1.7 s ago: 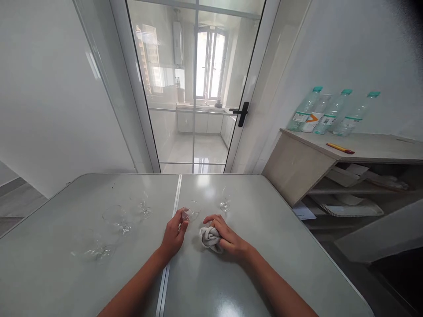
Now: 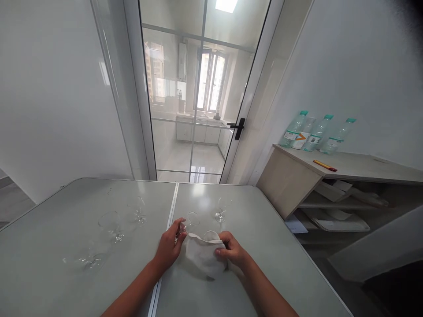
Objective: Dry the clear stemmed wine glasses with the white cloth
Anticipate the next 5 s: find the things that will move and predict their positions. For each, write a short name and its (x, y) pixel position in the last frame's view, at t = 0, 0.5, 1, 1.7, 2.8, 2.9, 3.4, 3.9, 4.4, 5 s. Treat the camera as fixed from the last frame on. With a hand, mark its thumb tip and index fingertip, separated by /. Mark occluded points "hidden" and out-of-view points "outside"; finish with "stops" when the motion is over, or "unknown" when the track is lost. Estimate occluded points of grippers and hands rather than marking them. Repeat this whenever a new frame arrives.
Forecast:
white cloth: (205, 253) (231, 215) (207, 245) (207, 245) (206, 243) (210, 243) (202, 249) (209, 254) (205, 245) (219, 235)
clear stemmed wine glass: (190, 223) (196, 236) (201, 246) (199, 245) (198, 243) (201, 243) (193, 249) (199, 250) (195, 248) (204, 238)
left hand: (185, 232)/(186, 222) (193, 242)/(192, 228) (195, 251)/(200, 236) (195, 248)/(196, 242) (196, 247)/(192, 248) (197, 248)/(196, 240) (194, 242)/(185, 258) (199, 245)/(194, 255) (196, 241)/(187, 256) (199, 238)/(200, 244)
right hand: (218, 254)/(220, 254) (224, 223)/(227, 229) (209, 259)/(209, 241) (213, 258)/(197, 251) (206, 245)/(199, 225) (209, 234)/(204, 219) (204, 260)/(192, 245) (205, 251)/(200, 227) (206, 257)/(195, 242) (221, 232)/(216, 219)

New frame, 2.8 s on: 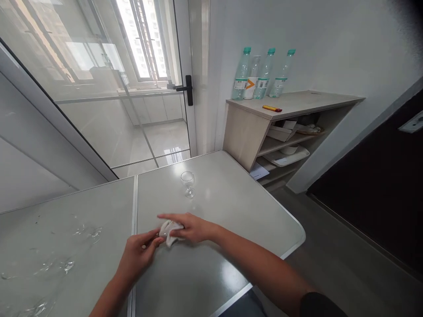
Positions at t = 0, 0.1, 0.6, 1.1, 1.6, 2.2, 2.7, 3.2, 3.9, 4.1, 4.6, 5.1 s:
white cloth: (171, 231) (175, 229) (166, 239) (173, 241) (168, 234) (182, 217) (171, 240) (179, 234) (174, 218) (167, 214) (179, 240) (176, 220)
clear stemmed wine glass: (167, 232) (169, 231) (159, 243) (167, 239) (161, 241) (171, 225) (170, 243) (176, 234) (162, 225) (161, 227) (174, 236) (171, 225)
left hand: (163, 238)/(162, 239) (165, 238)/(164, 230) (157, 236)/(154, 254) (164, 236)/(164, 245) (158, 234)/(154, 251) (162, 229)/(170, 231) (173, 250)/(166, 248) (171, 243)/(163, 248) (158, 228)/(156, 241) (158, 228)/(157, 241) (170, 245)/(165, 256) (164, 238)/(157, 253)
right hand: (171, 233)/(159, 217) (171, 221)/(164, 208) (170, 249)/(154, 241) (168, 241)/(159, 220) (172, 245)/(155, 237) (184, 214)/(176, 203) (177, 242)/(165, 238) (172, 215)/(177, 228) (170, 227)/(168, 216) (179, 225)/(162, 219) (176, 252)/(166, 233) (169, 228)/(169, 217)

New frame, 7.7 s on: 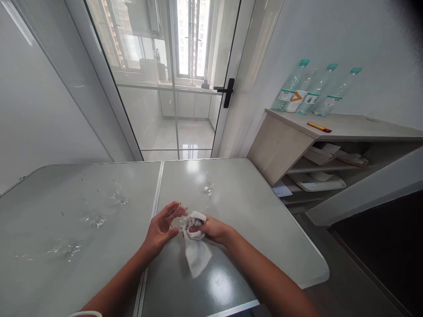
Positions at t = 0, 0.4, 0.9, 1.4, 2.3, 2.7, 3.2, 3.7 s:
white cloth: (196, 242) (194, 221) (196, 212) (194, 222) (189, 240) (189, 241) (199, 235) (216, 209)
clear stemmed wine glass: (180, 222) (178, 215) (184, 226) (187, 228) (171, 211) (177, 211) (210, 200) (226, 185)
left hand: (179, 228)/(178, 204) (181, 221)/(173, 200) (185, 234)/(184, 217) (186, 237)/(189, 221) (177, 213)/(165, 196) (180, 214)/(170, 195) (182, 213)/(172, 197) (178, 211)/(173, 202)
right hand: (185, 234)/(191, 230) (194, 221)/(193, 220) (191, 217)/(189, 217) unknown

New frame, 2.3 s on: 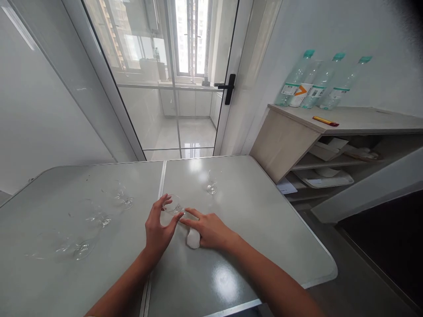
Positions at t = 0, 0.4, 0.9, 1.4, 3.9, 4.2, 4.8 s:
white cloth: (193, 238) (193, 239) (203, 233) (220, 207) hidden (195, 216) (197, 224)
clear stemmed wine glass: (174, 210) (179, 210) (213, 199) (229, 182) hidden (228, 184) (228, 184)
clear stemmed wine glass: (123, 196) (123, 196) (123, 196) (123, 196) (194, 206) (191, 210) (191, 223)
left hand: (180, 212)/(168, 195) (184, 212)/(173, 194) (186, 212)/(175, 195) (181, 210)/(176, 201) (189, 219)/(189, 201) (188, 221)/(185, 202) (190, 225)/(194, 214)
right hand: (199, 238)/(182, 220) (200, 239)/(185, 222) (215, 231)/(209, 215) (226, 211)/(227, 193) unknown

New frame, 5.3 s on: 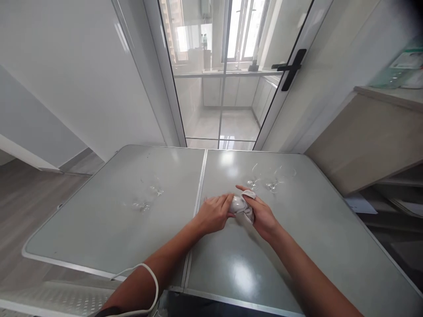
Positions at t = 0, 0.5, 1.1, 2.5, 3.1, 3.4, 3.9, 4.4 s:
white cloth: (243, 206) (242, 204) (242, 220) (270, 186) (241, 211) (263, 198) (252, 200) (235, 199)
clear stemmed wine glass: (237, 205) (234, 206) (226, 221) (238, 193) (232, 204) (233, 199) (232, 201) (223, 204)
left hand: (234, 213)/(235, 197) (233, 211)/(235, 198) (231, 210)/(233, 220) (228, 200)/(232, 196) (228, 205)/(232, 198) (230, 207)/(229, 192) (226, 209)/(227, 194) (212, 192)/(225, 191)
right hand: (243, 194)/(237, 186) (242, 205)/(236, 192) (240, 220)/(232, 210) (270, 193)/(273, 180) (239, 211)/(234, 209) (261, 195)/(259, 194) (264, 187)/(251, 183) (258, 199)/(247, 199)

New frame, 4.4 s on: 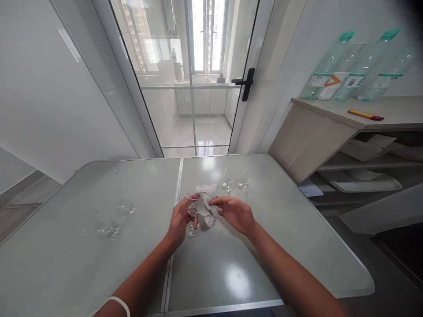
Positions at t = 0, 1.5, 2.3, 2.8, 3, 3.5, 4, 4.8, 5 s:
white cloth: (206, 206) (209, 211) (212, 194) (212, 216) (224, 213) (204, 216) (215, 218) (208, 225) (207, 223)
clear stemmed wine glass: (196, 212) (214, 220) (204, 200) (213, 219) (219, 220) (203, 206) (200, 208) stops
left hand: (185, 203)/(198, 199) (213, 225)/(210, 218) (199, 205)/(186, 210) (210, 226)/(205, 232) (211, 226)/(206, 225) (202, 208)/(200, 211) (194, 202)/(196, 197) (196, 209)/(192, 193) (196, 208)/(193, 192)
right hand: (226, 202)/(217, 204) (222, 210)/(215, 214) (211, 214)/(201, 204) (217, 215)/(208, 215) (223, 201)/(216, 206) (206, 210)/(203, 206) (207, 209)/(203, 214) (203, 220)/(202, 219) (204, 217)/(204, 216)

